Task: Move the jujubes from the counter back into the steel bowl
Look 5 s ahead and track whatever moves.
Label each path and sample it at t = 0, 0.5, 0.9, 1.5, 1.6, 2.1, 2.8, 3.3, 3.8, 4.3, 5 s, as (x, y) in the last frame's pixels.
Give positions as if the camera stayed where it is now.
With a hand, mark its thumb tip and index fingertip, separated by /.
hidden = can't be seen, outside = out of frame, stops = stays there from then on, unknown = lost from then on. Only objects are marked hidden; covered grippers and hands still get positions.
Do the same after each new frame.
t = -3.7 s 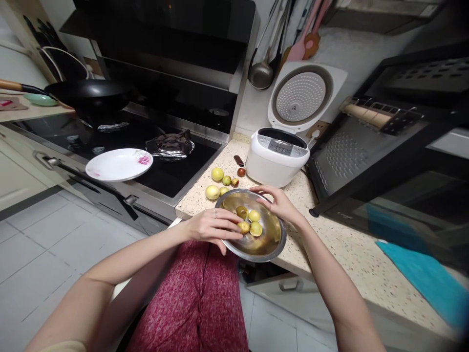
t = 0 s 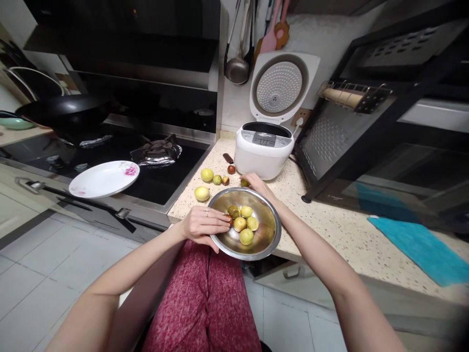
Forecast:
green and red jujube: (244, 182) (240, 208) (236, 225) (232, 233) stops
dark red jujube: (231, 169) (231, 169) (231, 169) (231, 169) (231, 169) (230, 170) (237, 182) (244, 195) (240, 202) stops
left hand: (222, 254)/(232, 231) (222, 255)/(232, 229) (220, 257)/(228, 232) (220, 258)/(229, 231) (223, 255)/(229, 231) (224, 253)/(228, 234) (225, 251)/(227, 233) (223, 249)/(228, 234) (221, 248)/(226, 231) (221, 254)/(229, 230) (209, 195)/(212, 178)
right hand: (241, 186)/(238, 182) (241, 219)/(236, 207) (239, 236)/(229, 225) (237, 218)/(235, 219) (239, 206)/(237, 209) (233, 172)/(225, 171) (240, 172)/(231, 169) (245, 201)/(238, 190) (242, 206)/(231, 198) (241, 203)/(236, 206) (242, 198)/(240, 201)

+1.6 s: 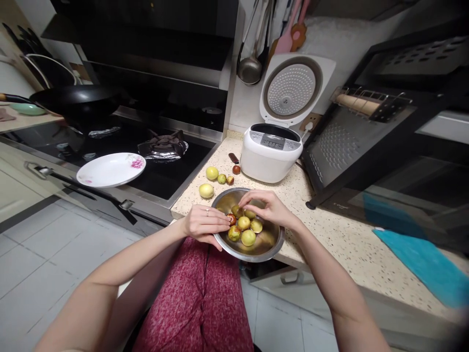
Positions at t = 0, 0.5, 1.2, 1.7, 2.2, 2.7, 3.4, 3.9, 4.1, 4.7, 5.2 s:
dark red jujube: (236, 169) (234, 169) (241, 182) (249, 196) (244, 203) stops
left hand: (224, 254)/(232, 231) (225, 253)/(230, 234) (226, 251)/(229, 233) (224, 249)/(230, 233) (222, 247)/(228, 231) (222, 253)/(232, 230) (213, 193)/(218, 176) (212, 195)/(217, 184) (214, 195)/(217, 182) (213, 197)/(219, 188) (212, 214)/(225, 199)
right hand: (244, 207)/(241, 209) (239, 172)/(231, 171) (245, 173)/(236, 169) (250, 203)/(244, 191) (246, 207)/(235, 198) (245, 204)/(240, 206) (247, 199)/(244, 202) (247, 199)/(244, 203) (247, 199)/(245, 203) (230, 177)/(227, 176) (231, 182)/(228, 179)

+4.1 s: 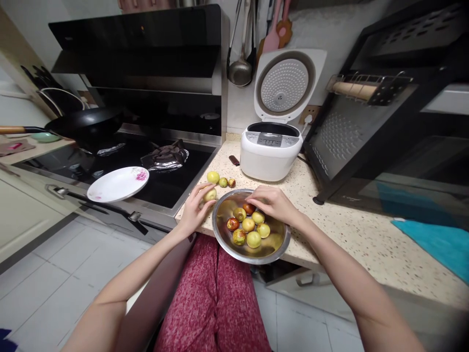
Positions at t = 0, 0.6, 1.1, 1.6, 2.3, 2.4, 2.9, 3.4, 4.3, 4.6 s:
small red and yellow jujube: (232, 182) (231, 182) (232, 182) (236, 205) (230, 214) (231, 217) stops
small green jujube: (223, 182) (223, 182) (223, 182) (223, 182) (223, 182) (223, 182) (223, 182) (221, 182) (233, 202) (234, 205)
left hand: (215, 200)/(216, 187) (215, 202)/(220, 192) (214, 219)/(226, 203) (215, 234)/(229, 215) (214, 233)/(229, 214) (215, 233)/(229, 215) (217, 241)/(229, 216) stops
right hand: (248, 201)/(247, 205) (231, 180)/(228, 180) (232, 185)/(230, 183) (237, 210)/(232, 203) (237, 217)/(227, 215) (237, 218)/(228, 217) (239, 182)/(235, 183) (224, 185)/(221, 181) (242, 206)/(236, 198) (242, 210)/(234, 203)

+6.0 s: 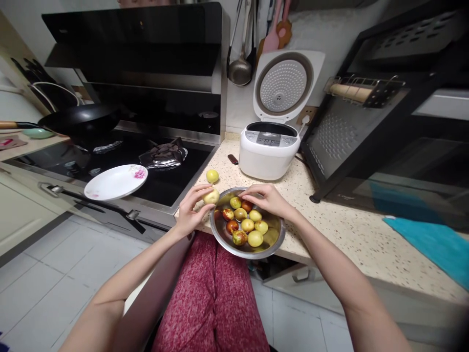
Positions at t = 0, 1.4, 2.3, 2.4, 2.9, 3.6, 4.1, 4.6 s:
large pale yellow jujube: (211, 197) (232, 215) (232, 215) (232, 215) (232, 215) (233, 214) (230, 211) (230, 189)
large yellow-green jujube: (213, 176) (213, 177) (210, 175) (214, 178) (229, 198) (244, 205) (240, 205) (240, 183)
left hand: (214, 204)/(214, 190) (216, 184)/(218, 172) (214, 182)/(214, 172) (218, 185)/(217, 173) (234, 207)/(234, 188) (214, 225)/(232, 218) (213, 225)/(232, 216) (215, 257)/(232, 232)
right hand: (242, 198)/(238, 199) (238, 196)/(235, 198) (239, 193)/(234, 194) (240, 194)/(233, 190) (238, 206)/(228, 193) (253, 214)/(243, 200) (247, 213)/(240, 197) (255, 182)/(253, 186)

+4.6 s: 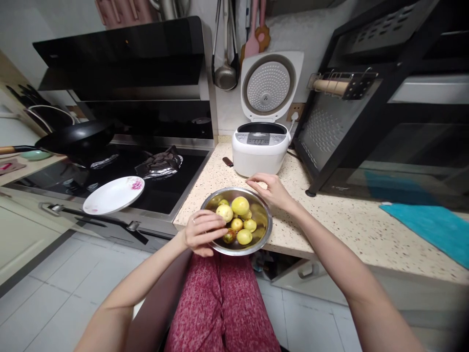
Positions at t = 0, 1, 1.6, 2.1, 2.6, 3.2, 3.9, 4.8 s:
steel bowl: (236, 222) (236, 200) (236, 193) (226, 186) (230, 180) (242, 178) (262, 185) (251, 229)
left hand: (213, 259)/(228, 233) (230, 223)/(236, 203) (228, 211)/(217, 180) (228, 205)/(214, 172) (228, 201)/(214, 174) (228, 204)/(216, 176) (227, 208)/(219, 179) (218, 193)/(216, 178)
right hand: (248, 182)/(247, 186) (253, 184)/(263, 192) (253, 175)/(263, 186) (235, 165)/(244, 172) (238, 157)/(244, 162) (244, 153)/(246, 160) (274, 161)/(288, 171) (270, 213)/(277, 219)

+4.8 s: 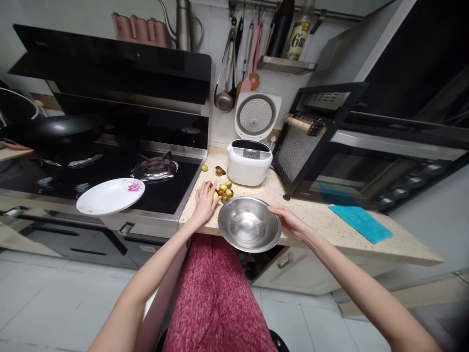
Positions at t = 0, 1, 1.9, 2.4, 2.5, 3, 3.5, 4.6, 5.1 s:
steel bowl: (249, 224) (238, 227) stops
green and red jujube: hidden hidden (237, 185) (244, 183) (246, 185) (241, 206) (240, 211) stops
left hand: (219, 196)/(217, 183) (215, 196)/(218, 184) (212, 193)/(215, 185) (218, 239)/(230, 215) (222, 243)/(232, 218) (223, 241)/(232, 218) stops
right hand: (266, 209)/(269, 215) (236, 190)/(229, 183) (230, 199)/(229, 194) (242, 187)/(237, 180) (242, 190)/(238, 182) (239, 213)/(232, 207) (239, 216)/(230, 213) (238, 214)/(231, 212) (241, 198)/(234, 182)

